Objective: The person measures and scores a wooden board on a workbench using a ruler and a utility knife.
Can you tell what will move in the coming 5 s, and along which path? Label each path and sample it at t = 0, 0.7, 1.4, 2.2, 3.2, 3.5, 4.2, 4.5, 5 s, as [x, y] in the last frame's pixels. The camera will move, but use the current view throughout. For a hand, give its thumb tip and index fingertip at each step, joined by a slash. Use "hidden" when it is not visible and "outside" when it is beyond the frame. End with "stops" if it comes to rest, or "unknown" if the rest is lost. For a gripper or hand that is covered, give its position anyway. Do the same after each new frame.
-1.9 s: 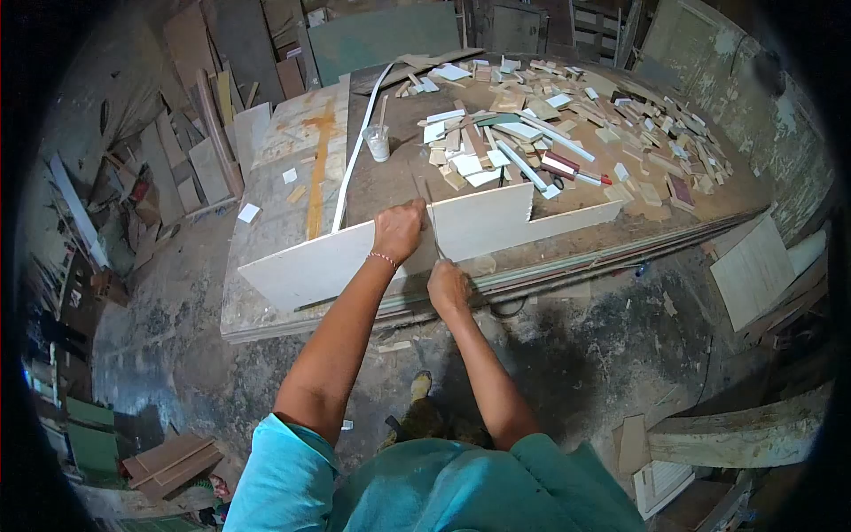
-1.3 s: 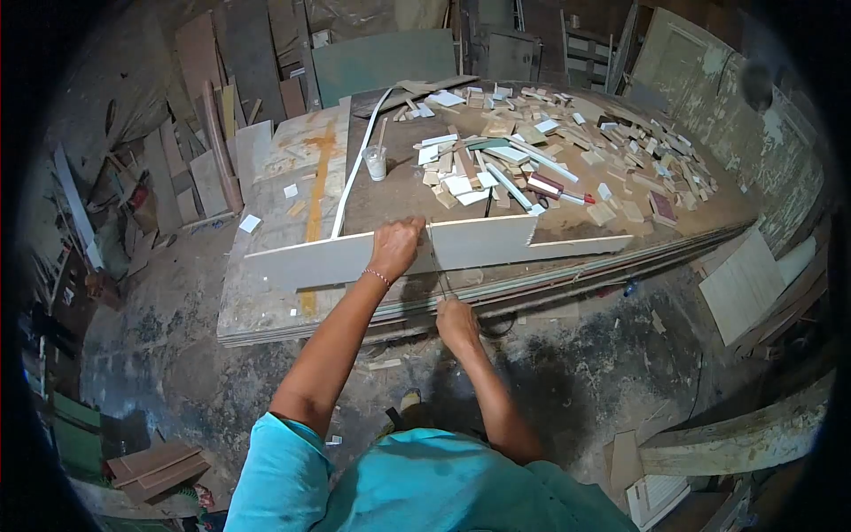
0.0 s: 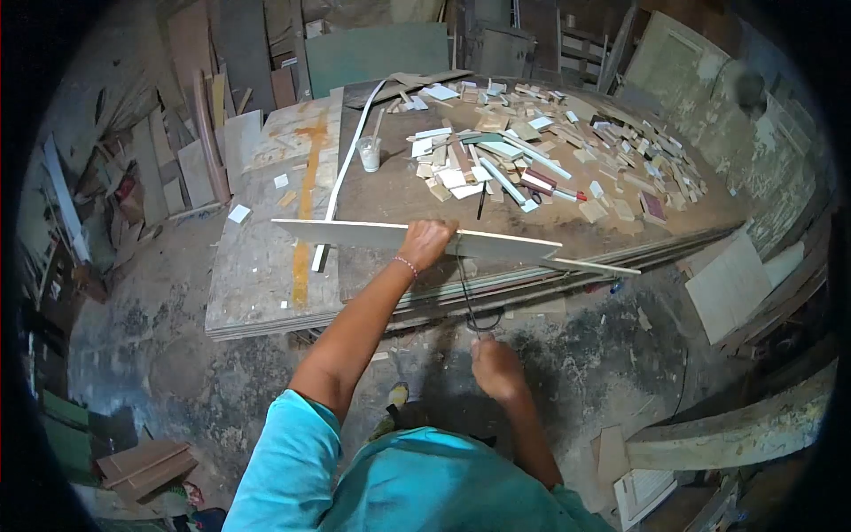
notched pale plywood board: [465, 245] [461, 241] [448, 267] [446, 277] [425, 262] [421, 256] stops
long thin metal saw blade: [465, 290] [516, 290] [520, 247] [554, 220] [477, 182] [466, 172] [464, 195] [429, 215] [410, 226]
left hand: [443, 236]/[446, 231] [436, 258]/[436, 256] [418, 303]/[419, 296] [444, 317]/[447, 311] [420, 290]/[395, 269] [399, 216]/[362, 208] [409, 199]/[386, 205] stops
right hand: [476, 343]/[480, 353] [529, 360]/[524, 370] [515, 300]/[507, 307] [532, 264]/[527, 263] [473, 238]/[470, 234] [464, 227]/[459, 224] [463, 239]/[471, 240] [425, 277]/[442, 257] [412, 271]/[423, 243]

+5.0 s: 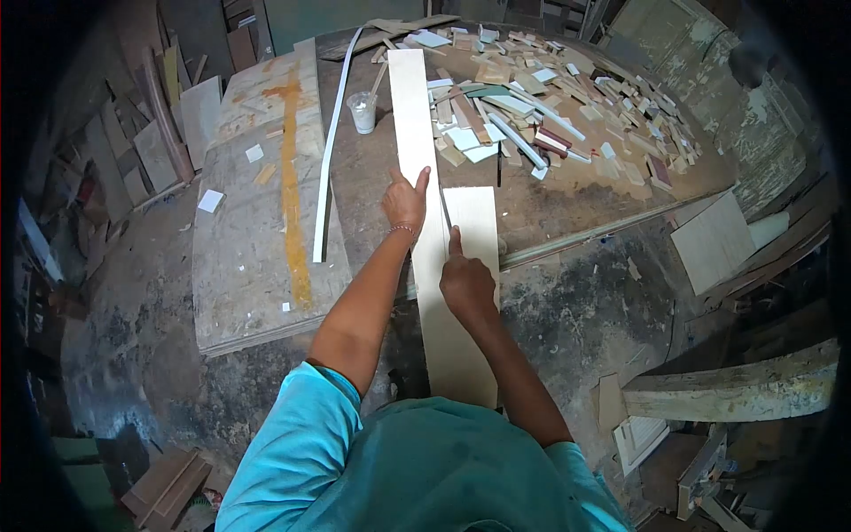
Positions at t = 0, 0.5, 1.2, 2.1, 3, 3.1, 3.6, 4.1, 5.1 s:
notched pale plywood board: [443, 238] [440, 235] [438, 230] [434, 225] [437, 225] [442, 224] [441, 221] [432, 221] [440, 223]
long thin metal saw blade: [445, 210] [444, 213] [448, 205] [441, 192] [443, 199] [445, 215] [445, 202] [442, 193] [444, 210]
right hand: [453, 265]/[461, 229] [449, 255]/[463, 241] [453, 237]/[456, 244] [439, 207]/[444, 215] [442, 225]/[447, 232] [448, 243]/[453, 250] [444, 234]/[450, 240] [441, 216]/[446, 221] [446, 247]/[450, 252]

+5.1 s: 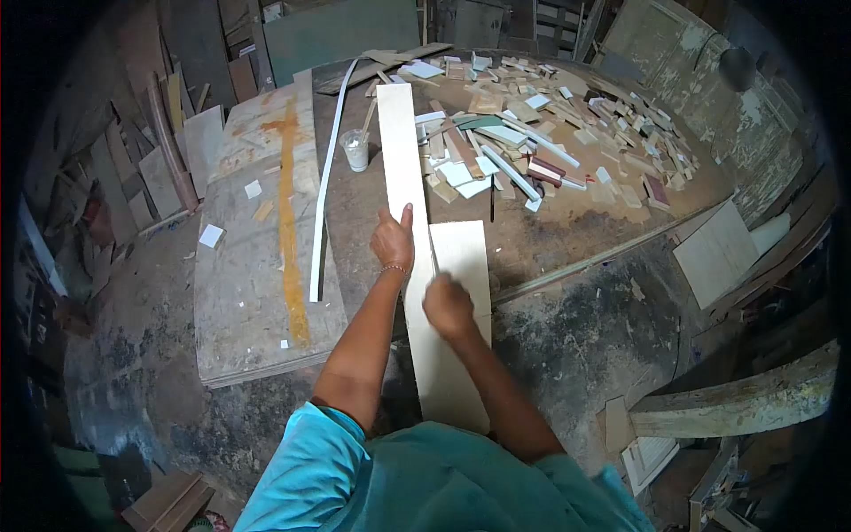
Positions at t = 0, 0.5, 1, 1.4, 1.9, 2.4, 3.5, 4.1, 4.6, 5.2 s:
left hand: [410, 209]/[389, 221] [413, 205]/[390, 216] [412, 209]/[391, 221] [410, 206]/[390, 220] [411, 208]/[390, 221] [412, 207]/[389, 221] [412, 215]/[382, 198] [412, 231]/[408, 212] stops
right hand: [436, 288]/[441, 293] [444, 297]/[448, 302] [439, 293]/[445, 299] [433, 269]/[439, 271] [437, 273]/[442, 275] [432, 258]/[436, 263] [439, 297]/[444, 300] [440, 290]/[445, 290] [435, 267]/[438, 273] [433, 262]/[439, 267]

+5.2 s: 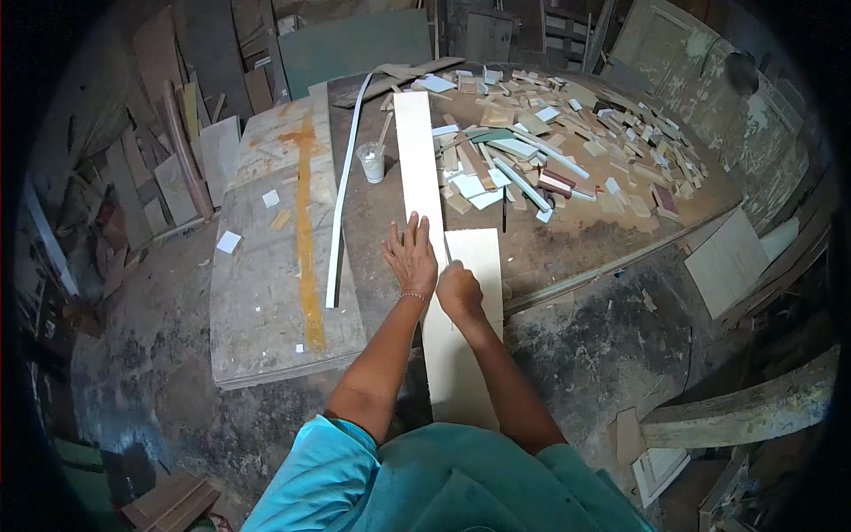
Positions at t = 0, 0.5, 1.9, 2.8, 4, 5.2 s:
right hand: [448, 270]/[453, 274] [447, 287]/[452, 292] [449, 292]/[455, 294] [449, 298]/[455, 303] [446, 266]/[449, 269] [447, 291]/[454, 295]

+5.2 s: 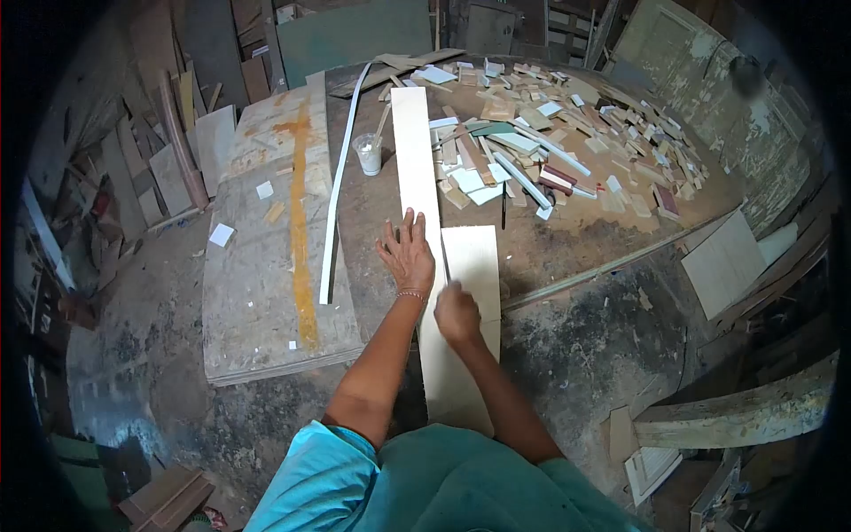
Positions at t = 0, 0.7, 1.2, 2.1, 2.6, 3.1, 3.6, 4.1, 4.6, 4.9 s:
right hand: [444, 290]/[451, 294] [445, 285]/[450, 290] [444, 302]/[450, 307] [444, 288]/[449, 292] [444, 302]/[451, 305] [447, 312]/[455, 317] [446, 308]/[455, 312] [444, 309]/[452, 313] [445, 299]/[452, 304] [441, 271]/[447, 273]

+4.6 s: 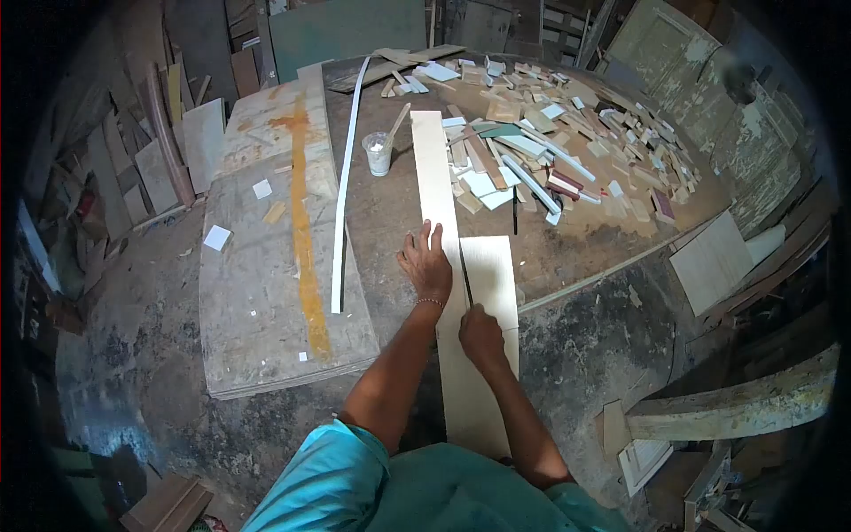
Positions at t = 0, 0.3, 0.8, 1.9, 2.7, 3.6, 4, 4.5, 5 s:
long thin metal saw blade: [465, 274] [465, 255] [465, 259] [468, 282] [467, 271] [467, 264] [465, 258] [465, 261] [468, 267]
right hand: [469, 308]/[473, 313] [462, 279]/[467, 281] [462, 283]/[470, 285] [471, 318]/[476, 323] [469, 305]/[472, 309] [470, 292]/[473, 296] [466, 283]/[471, 286] [466, 286]/[469, 289] [466, 300]/[471, 303]

